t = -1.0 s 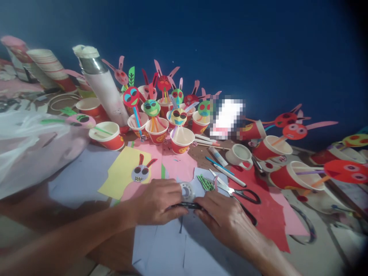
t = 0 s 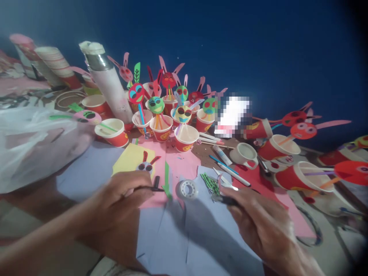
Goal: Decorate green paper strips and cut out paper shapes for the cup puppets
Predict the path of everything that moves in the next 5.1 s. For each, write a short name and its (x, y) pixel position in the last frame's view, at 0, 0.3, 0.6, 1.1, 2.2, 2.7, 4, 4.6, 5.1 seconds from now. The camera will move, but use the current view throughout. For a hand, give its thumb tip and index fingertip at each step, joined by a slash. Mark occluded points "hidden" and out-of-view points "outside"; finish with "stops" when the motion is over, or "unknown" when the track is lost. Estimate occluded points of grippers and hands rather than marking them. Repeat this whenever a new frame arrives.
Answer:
black and white marker pen: (231, 202) (249, 194) (275, 210) (254, 188) (178, 163) (180, 161) (207, 172) (222, 188) (223, 214)
black pen cap: (175, 179) (172, 166) (172, 165) stops
right hand: (239, 206)/(230, 193) (250, 200)/(234, 191) (263, 203)/(258, 185) (238, 187)/(225, 187) (173, 167)/(178, 174) (175, 163)/(181, 171) (203, 169)/(202, 177) (211, 184)/(208, 188) (215, 205)/(212, 211)

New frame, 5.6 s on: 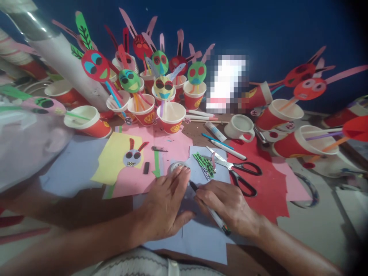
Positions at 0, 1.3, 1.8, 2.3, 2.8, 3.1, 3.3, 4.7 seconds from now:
black and white marker pen: (210, 209) (204, 223) (214, 206) (220, 184) (212, 164) (198, 147) (189, 144) (186, 149)
left hand: (191, 209)/(191, 171) (199, 225)/(189, 169) (199, 225)/(189, 170) (200, 227)/(191, 174) (202, 229)/(190, 179) (203, 229)/(190, 178) (203, 229)/(189, 178) (202, 226)/(188, 179)
right hand: (206, 197)/(199, 205) (190, 204)/(186, 205) (203, 200)/(200, 204) (206, 180)/(205, 183) (199, 164)/(200, 168) (186, 151)/(189, 159) (179, 149)/(183, 159) (171, 153)/(163, 151)

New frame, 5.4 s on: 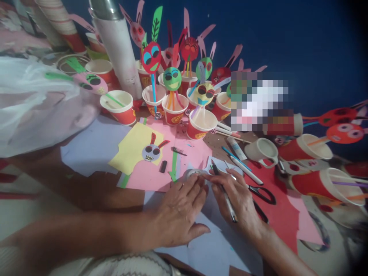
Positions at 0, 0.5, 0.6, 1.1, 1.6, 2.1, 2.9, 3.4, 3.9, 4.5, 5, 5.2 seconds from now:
black and white marker pen: (224, 192) (231, 204) (233, 206) (253, 216) (228, 252) (209, 240) (236, 246) (250, 233) (252, 221) (248, 194) (263, 180) (286, 198)
left hand: (212, 230)/(206, 189) (196, 178)/(201, 173) (198, 179)/(201, 173) (197, 177)/(203, 175) (198, 172)/(203, 175) (197, 172)/(203, 176) (196, 172)/(203, 175) (196, 172)/(203, 175) (197, 173)/(203, 176) (196, 173)/(204, 175) (195, 171)/(203, 174) (191, 170)/(202, 171)
right hand: (215, 185)/(211, 184) (213, 186)/(209, 186) (213, 187)/(209, 186) (219, 195)/(212, 187) (204, 220)/(195, 217) (194, 208)/(188, 207) (212, 216)/(204, 217) (225, 211)/(217, 210) (227, 202)/(219, 200) (225, 182)/(217, 184) (250, 171)/(239, 169) (255, 181)/(245, 172)

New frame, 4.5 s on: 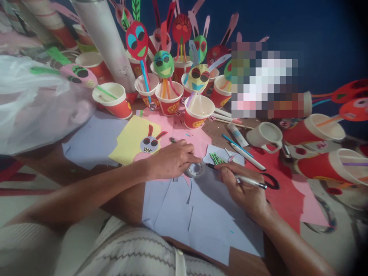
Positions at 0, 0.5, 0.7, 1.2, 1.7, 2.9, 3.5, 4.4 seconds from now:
black and white marker pen: (237, 176) (253, 160) (277, 177) (302, 197) (341, 198) (322, 178) stops
small clear tape roll: (195, 168) (195, 168) (196, 166) (189, 146) (204, 146) hidden (230, 131) (230, 131)
black-handled scissors: (259, 176) (259, 176) (259, 176) (259, 176) (259, 176) (259, 176) (269, 177) hidden
left hand: (194, 162)/(202, 163) (192, 160)/(201, 163) (189, 159)/(200, 159) (180, 138)/(192, 137) (196, 141)/(206, 141) unknown
right hand: (223, 168)/(215, 171) (248, 155)/(237, 154) (254, 165)/(243, 158) (253, 174)/(245, 168) (277, 179)/(273, 169) (259, 186)/(258, 182) (256, 186)/(251, 173) (310, 217)/(271, 190)

